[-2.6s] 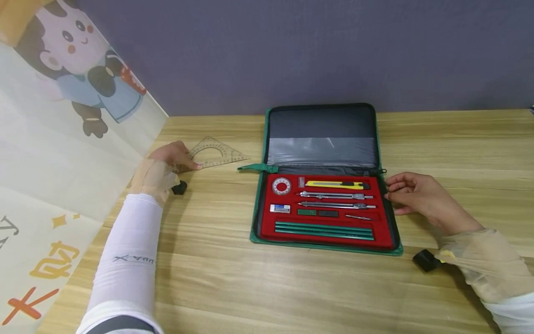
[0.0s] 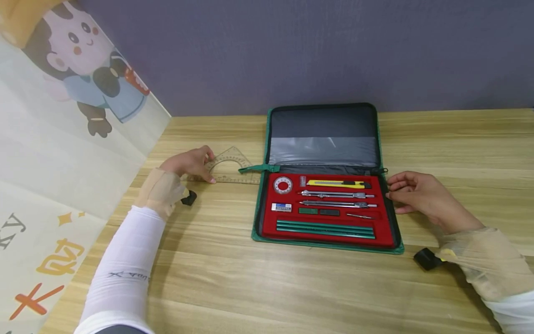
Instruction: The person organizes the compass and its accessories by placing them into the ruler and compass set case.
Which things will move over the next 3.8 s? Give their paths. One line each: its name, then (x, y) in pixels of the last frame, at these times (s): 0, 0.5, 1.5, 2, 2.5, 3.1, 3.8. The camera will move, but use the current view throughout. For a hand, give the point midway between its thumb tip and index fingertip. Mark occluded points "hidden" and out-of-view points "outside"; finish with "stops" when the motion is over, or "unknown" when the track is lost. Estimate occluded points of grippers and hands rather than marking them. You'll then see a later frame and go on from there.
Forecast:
left hand: (215, 170) (214, 166) (203, 173) (204, 168) (215, 157) (211, 158) (215, 157)

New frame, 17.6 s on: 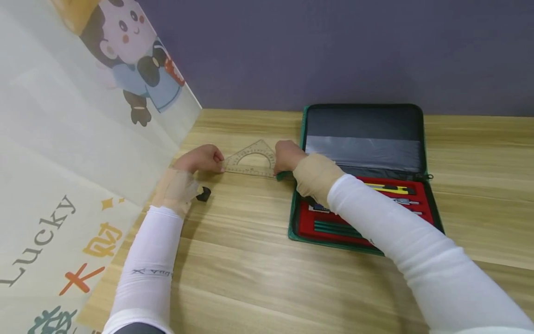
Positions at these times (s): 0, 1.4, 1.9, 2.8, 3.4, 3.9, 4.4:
left hand: (223, 166) (203, 162) (201, 162) (208, 160) (209, 161) (208, 161) (226, 159)
right hand: (278, 167) (272, 174) (272, 174) (272, 175) (273, 176) stops

